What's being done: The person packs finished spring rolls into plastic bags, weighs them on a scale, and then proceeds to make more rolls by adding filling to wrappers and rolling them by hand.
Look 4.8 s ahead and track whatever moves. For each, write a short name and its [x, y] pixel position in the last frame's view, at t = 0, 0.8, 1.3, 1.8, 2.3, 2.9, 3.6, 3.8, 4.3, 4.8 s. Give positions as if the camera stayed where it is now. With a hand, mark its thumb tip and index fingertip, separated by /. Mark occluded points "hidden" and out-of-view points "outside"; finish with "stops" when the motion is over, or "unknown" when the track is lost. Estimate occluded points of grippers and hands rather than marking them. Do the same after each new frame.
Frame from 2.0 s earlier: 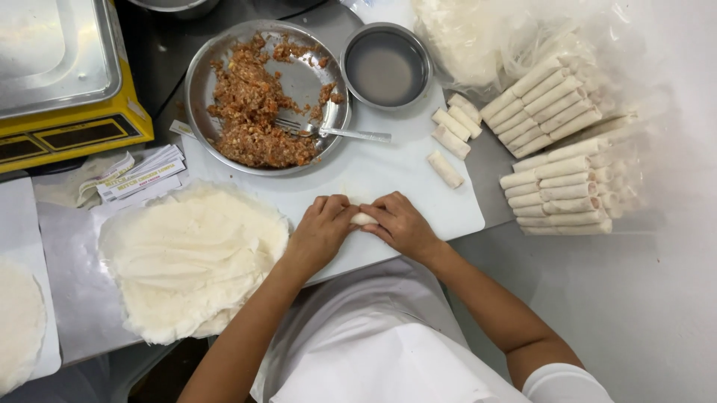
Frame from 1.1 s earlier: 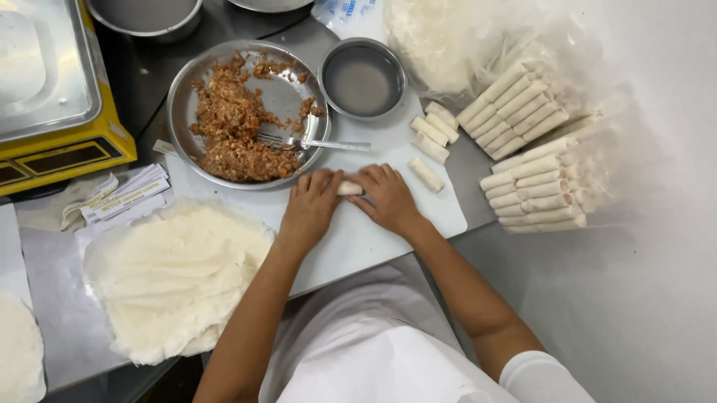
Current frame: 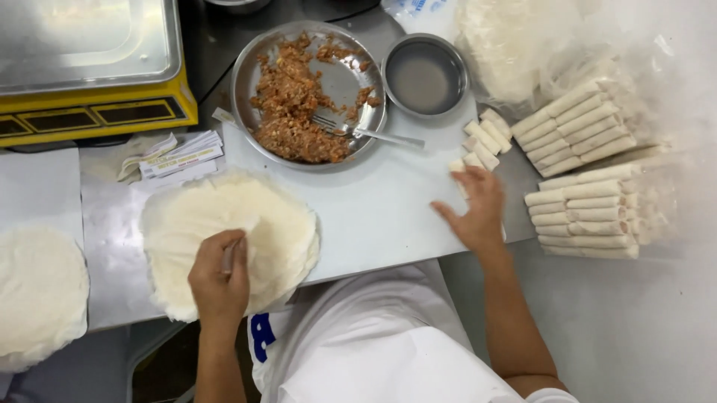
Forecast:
thin wrapper made into a spring roll: [230, 241] [368, 230] [386, 227] [373, 214] [382, 216] stops
steel fork: [367, 133] [367, 133] [367, 133] [367, 133] [367, 133] [367, 133] [358, 131] [370, 102] [402, 174] [385, 121]
left hand: [240, 244]/[242, 235] [375, 274]/[376, 268] [352, 235]/[353, 231] [363, 283]/[380, 269] [362, 270]/[367, 265] [375, 267]/[381, 246] [372, 258]/[376, 247] [372, 262]/[377, 250] [368, 261]/[375, 248] [368, 259]/[368, 256]
right hand: [434, 203]/[454, 175] [394, 285]/[388, 247] [419, 203]/[409, 198] [427, 217]/[410, 204] [420, 218]/[413, 208] [346, 229]/[343, 193] [366, 133]/[363, 128] [394, 109]/[383, 103] [426, 176]/[418, 172] [402, 115]/[393, 119]

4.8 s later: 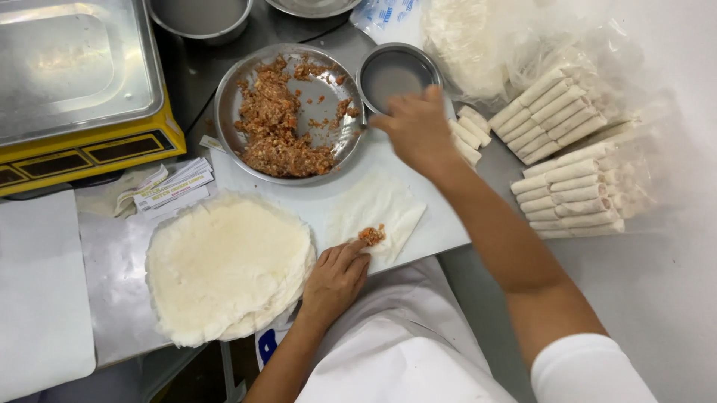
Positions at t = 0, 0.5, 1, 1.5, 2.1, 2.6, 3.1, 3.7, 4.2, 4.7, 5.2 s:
thin wrapper made into a spring roll: [375, 219] [376, 223] [375, 221] [376, 221] [376, 224] [375, 201] [373, 204] [381, 207] [375, 208] [373, 221] [372, 243]
steel fork: [367, 127] [413, 199] [413, 213] [419, 213] [349, 144] stops
left hand: [368, 261]/[367, 259] [370, 263]/[369, 260] [371, 261]/[367, 260] [370, 263]/[368, 260] [374, 263]/[370, 263] [353, 220]/[354, 217] [363, 230]/[361, 222] [368, 246]/[378, 224] [373, 239]/[383, 224] [368, 249]/[377, 231] [359, 269]/[370, 254]
right hand: [384, 119]/[376, 125] [435, 196]/[418, 196] [435, 216]/[416, 209] [438, 211]/[430, 210] [360, 149]/[354, 145] [404, 208]/[402, 204] [384, 216]/[381, 202] [383, 237]/[380, 231] [384, 235]/[379, 224] [387, 254]/[381, 235] [366, 215]/[365, 178]

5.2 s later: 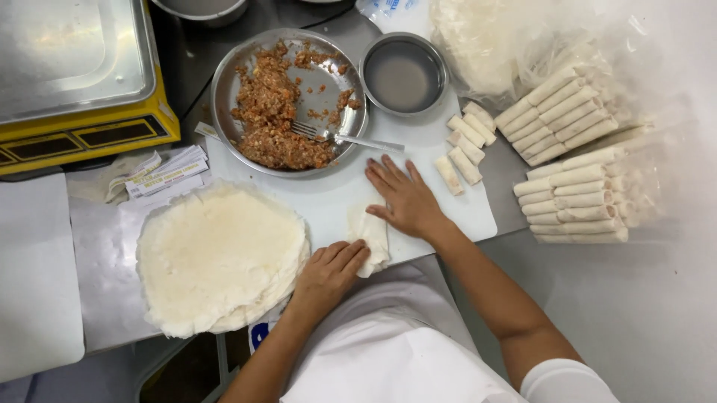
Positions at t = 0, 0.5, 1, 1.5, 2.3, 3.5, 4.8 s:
thin wrapper made into a spring roll: [370, 240] [369, 224] [368, 221] [371, 216] [370, 215] [424, 206] [448, 173]
bunch of round wrappers: hidden hidden hidden hidden [222, 254] [222, 254] [284, 254]
left hand: [356, 265]/[368, 250] [364, 254]/[367, 241] [363, 250]/[368, 235] [366, 235]/[370, 227] [358, 223]/[363, 210] [363, 221]/[366, 212] [295, 288]/[300, 284]
right hand: [365, 210]/[366, 172] [380, 252]/[374, 246] [373, 246]/[370, 237] [370, 240]/[368, 224] [373, 220]/[369, 211] [428, 213]/[429, 202] [318, 268]/[313, 246]

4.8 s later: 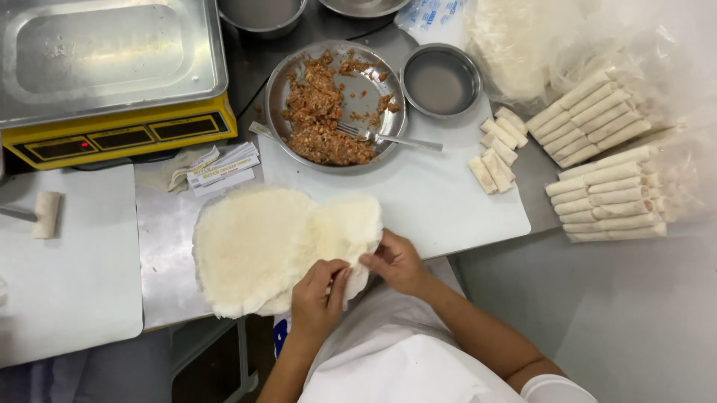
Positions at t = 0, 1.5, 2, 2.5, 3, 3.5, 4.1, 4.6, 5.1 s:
thin round wrapper made into a spring roll: hidden [436, 216] [439, 216] [419, 211] [405, 216] [406, 217] [408, 218] [426, 216] [411, 206]
bunch of round wrappers: [327, 246] [283, 258] stops
thin round wrapper: hidden hidden hidden hidden hidden [390, 221] [381, 218] [276, 225] [256, 241]
left hand: [345, 272]/[348, 269] [425, 206]/[427, 201] [216, 243]/[185, 234] [423, 246]/[418, 234] [432, 260]/[408, 222] [374, 228]/[374, 219] [358, 219]/[358, 217] [225, 226]/[229, 256] [421, 257]/[412, 231]
right hand: [363, 257]/[357, 238] [454, 212]/[450, 212] [482, 200]/[479, 199] [422, 216]/[434, 196] [407, 233]/[412, 223] [431, 227]/[422, 221] [434, 206]/[429, 196] [464, 190]/[458, 197] [437, 188]/[429, 174]

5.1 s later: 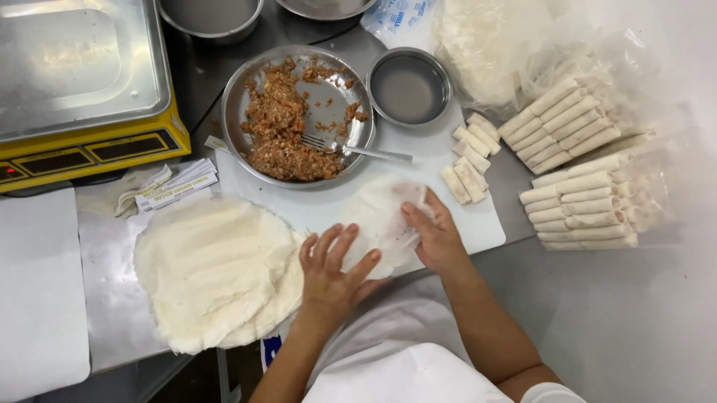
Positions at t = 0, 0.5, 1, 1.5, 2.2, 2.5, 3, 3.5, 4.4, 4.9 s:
steel fork: [356, 150] [356, 150] [356, 150] [355, 147] [352, 124] [348, 126] [346, 135] [415, 248] [349, 141] [352, 141]
thin round wrapper made into a spring roll: [378, 224] [365, 235] [367, 238] [368, 233] [369, 236] [369, 237] [369, 234] [369, 235] [368, 226] [362, 224]
left hand: [390, 278]/[378, 252] [341, 273]/[352, 267] [353, 283]/[355, 274] [359, 283]/[370, 273] [370, 281]/[374, 279] [371, 282]/[375, 281] [371, 282]/[376, 278] [373, 290]/[376, 285] [355, 242]/[362, 226] [356, 254]/[357, 246]
right hand: [404, 203]/[397, 188] [403, 259]/[399, 245] [410, 114]/[413, 115] [392, 167]/[396, 162] [372, 128]/[354, 121] [367, 124]/[351, 124] [354, 139]/[341, 130] [438, 249]/[426, 246] [367, 150]/[350, 139] [372, 248]/[369, 241]

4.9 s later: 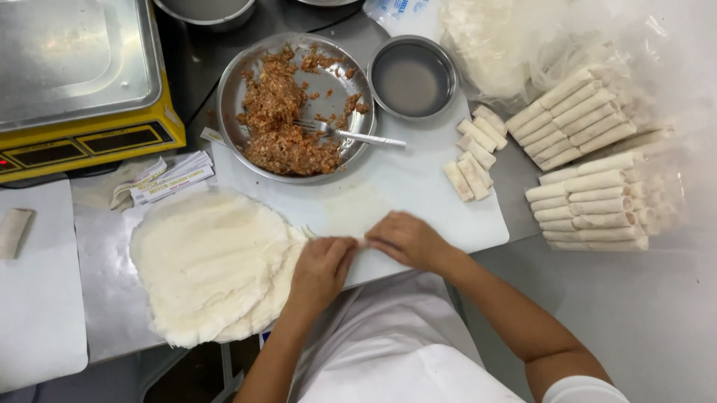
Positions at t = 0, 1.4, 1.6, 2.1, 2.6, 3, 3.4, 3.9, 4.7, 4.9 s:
thin round wrapper made into a spring roll: [358, 221] [359, 218] [357, 218] [365, 240] [364, 242] [363, 231] [362, 230] [367, 235] [356, 217] [362, 198]
left hand: [353, 251]/[354, 243] [352, 255]/[358, 239] [351, 249]/[367, 232] [361, 281]/[370, 264] [362, 276]/[364, 261] [361, 253]/[355, 239] [355, 251]/[356, 245] [362, 245]/[363, 239] [350, 221]/[353, 208] [351, 207]/[351, 186]
right hand: [368, 246]/[365, 238] [372, 249]/[372, 231] [370, 250]/[368, 247] [374, 226]/[366, 180] [390, 232]/[387, 194] [375, 254]/[372, 246] [374, 246]/[366, 243] [368, 249]/[367, 236] [366, 214]/[363, 201] [361, 206]/[358, 183]

